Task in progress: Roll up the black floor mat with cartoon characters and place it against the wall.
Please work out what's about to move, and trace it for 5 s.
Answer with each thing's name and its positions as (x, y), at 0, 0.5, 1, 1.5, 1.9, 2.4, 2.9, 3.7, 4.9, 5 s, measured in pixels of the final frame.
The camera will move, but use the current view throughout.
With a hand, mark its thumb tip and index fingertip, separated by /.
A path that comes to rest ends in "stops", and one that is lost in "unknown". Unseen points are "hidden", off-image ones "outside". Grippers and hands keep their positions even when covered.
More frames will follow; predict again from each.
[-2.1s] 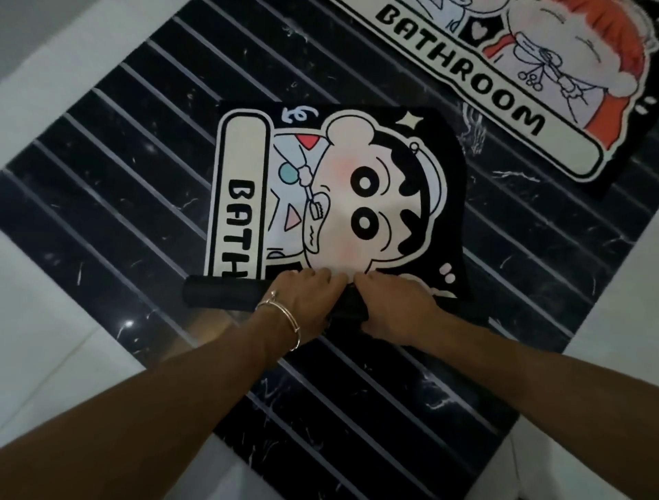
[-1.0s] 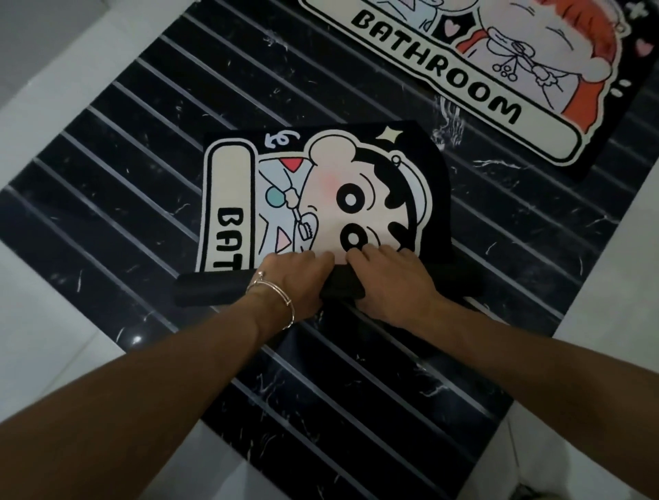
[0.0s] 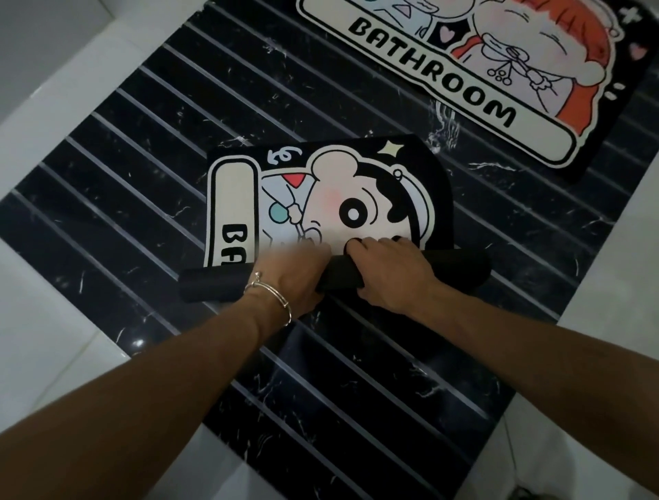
black cartoon bathroom mat: (332, 235) (333, 237) (327, 242) (326, 244) (326, 245) (324, 248) (325, 260) (332, 262) (344, 268) (345, 264)
left hand: (326, 278)/(323, 246) (335, 279)/(331, 250) (343, 290)/(339, 259) (338, 289)/(335, 259) (346, 280)/(339, 246) (346, 278)/(334, 247) (339, 287)/(332, 254) (334, 284)/(334, 246) (335, 281)/(332, 249) (335, 279)/(335, 243)
right hand: (357, 280)/(354, 254) (357, 280)/(349, 248) (365, 282)/(354, 250) (364, 275)/(349, 241) (370, 272)/(348, 232) (377, 274)/(360, 240) (364, 287)/(356, 254) (361, 299)/(355, 271) (361, 291)/(356, 255) (357, 281)/(355, 247)

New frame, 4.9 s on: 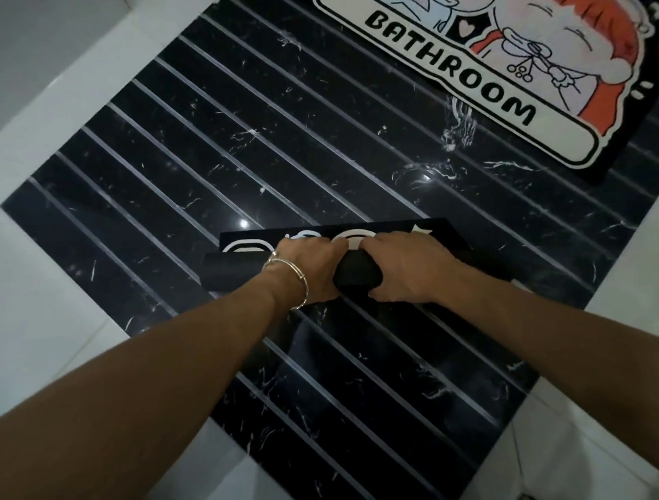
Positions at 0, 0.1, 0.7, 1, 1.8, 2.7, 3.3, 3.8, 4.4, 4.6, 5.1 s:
black cartoon bathroom mat: (352, 266) (354, 261) (359, 260) (363, 255) (368, 230) (366, 244) (310, 223) (132, 170) outside outside outside
left hand: (343, 279)/(341, 247) (343, 276)/(344, 240) (343, 271)/(349, 231) (349, 270)/(351, 233) (360, 250)/(355, 218) (364, 278)/(365, 249) (302, 212)/(322, 203) (158, 171)/(168, 99) outside outside outside
right hand: (369, 289)/(365, 253) (366, 279)/(364, 244) (376, 286)/(373, 254) (374, 274)/(372, 234) (383, 252)/(377, 208) (380, 268)/(376, 231) (319, 279)/(309, 228) (164, 205)/(192, 179) outside outside outside

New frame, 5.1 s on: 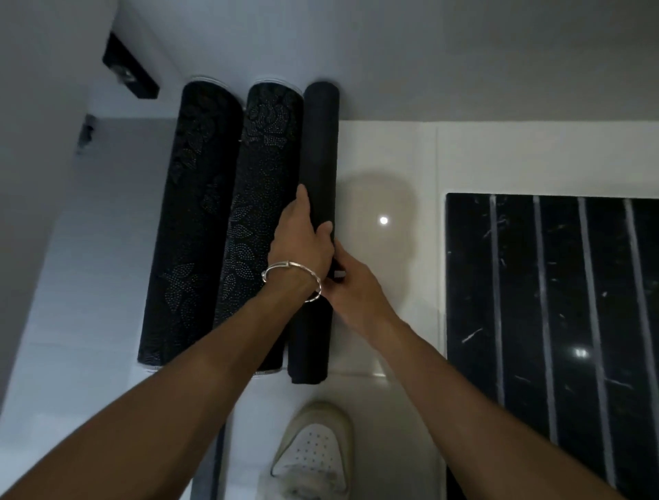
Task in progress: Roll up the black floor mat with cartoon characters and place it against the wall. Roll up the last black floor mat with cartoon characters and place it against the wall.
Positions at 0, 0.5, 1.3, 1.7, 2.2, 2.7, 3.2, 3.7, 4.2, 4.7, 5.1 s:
black cartoon bathroom mat: (317, 233) (319, 239) (321, 239) (317, 237) (303, 239) (330, 253) stops
left hand: (327, 220)/(298, 180) (333, 232)/(294, 178) (334, 225)/(307, 197) (333, 237)/(322, 194) (340, 212)/(322, 186) (554, 184)/(550, 141) outside outside outside unknown
right hand: (310, 274)/(313, 235) (308, 277)/(311, 252) (300, 276)/(310, 248) (296, 285)/(308, 280) (333, 252)/(330, 254) (576, 224)/(566, 204) outside outside outside unknown

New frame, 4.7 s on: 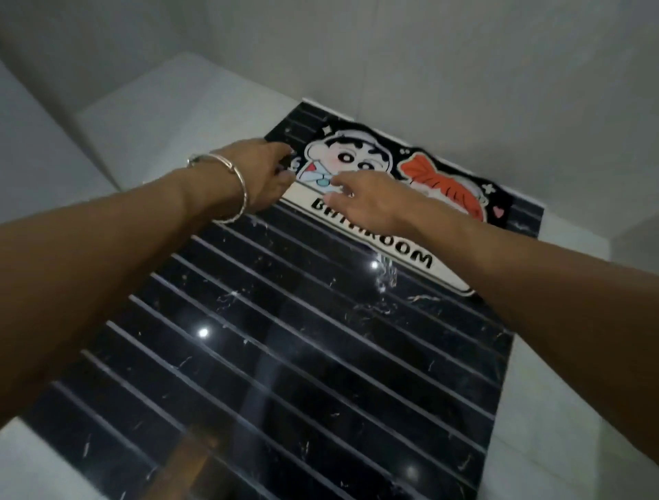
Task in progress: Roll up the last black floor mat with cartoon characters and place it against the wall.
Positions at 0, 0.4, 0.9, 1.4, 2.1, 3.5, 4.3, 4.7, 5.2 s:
black cartoon bathroom mat: (391, 188) (391, 188) (391, 188) (391, 188) (391, 188) (391, 188) (371, 192) (343, 195) (340, 205)

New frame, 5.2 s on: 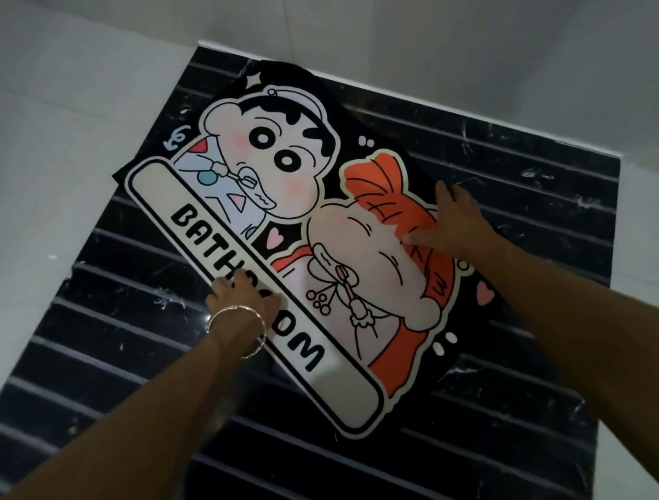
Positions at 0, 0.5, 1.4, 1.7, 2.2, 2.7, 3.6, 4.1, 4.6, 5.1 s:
black cartoon bathroom mat: (299, 232) (293, 230) (332, 219) (338, 207) (317, 207) (316, 207) (324, 213) (311, 217) (306, 222) (308, 221)
left hand: (281, 298)/(241, 271) (252, 279)/(200, 260) (312, 203)/(317, 159) (315, 173)/(322, 125) (243, 226)/(210, 179) (371, 395)/(368, 316) (367, 411)/(360, 399) (315, 376)/(311, 360) (303, 398)/(298, 385) (312, 385)/(319, 346)
right hand: (403, 237)/(442, 179) (411, 228)/(449, 189) (333, 265)/(330, 199) (334, 271)/(336, 190) (413, 241)/(414, 194) (361, 310)/(349, 274) (387, 379)/(400, 384) (333, 365)/(332, 371) (332, 370)/(336, 362) (351, 376)/(341, 356)

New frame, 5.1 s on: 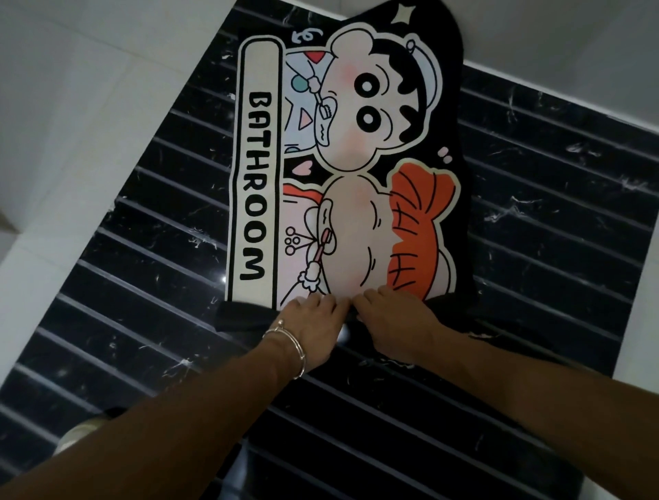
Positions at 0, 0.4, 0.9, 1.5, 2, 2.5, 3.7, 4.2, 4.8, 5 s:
black cartoon bathroom mat: (343, 177) (342, 179) (342, 181) (342, 183) (342, 191) (346, 190) (351, 196) (355, 211) (357, 218) (357, 228)
left hand: (332, 334)/(341, 301) (338, 322)/(350, 282) (333, 298)/(341, 279) (331, 293)/(338, 275) (330, 289)/(333, 273) (335, 288)/(338, 267) (335, 275)/(340, 246) (337, 282)/(342, 256) (345, 284)/(357, 250) (344, 290)/(354, 263)
right hand: (369, 331)/(362, 311) (369, 321)/(356, 290) (376, 323)/(375, 296) (366, 303)/(368, 296) (364, 298)/(363, 278) (368, 293)/(363, 269) (372, 280)/(371, 257) (372, 289)/(367, 266) (366, 289)/(365, 260) (367, 295)/(363, 264)

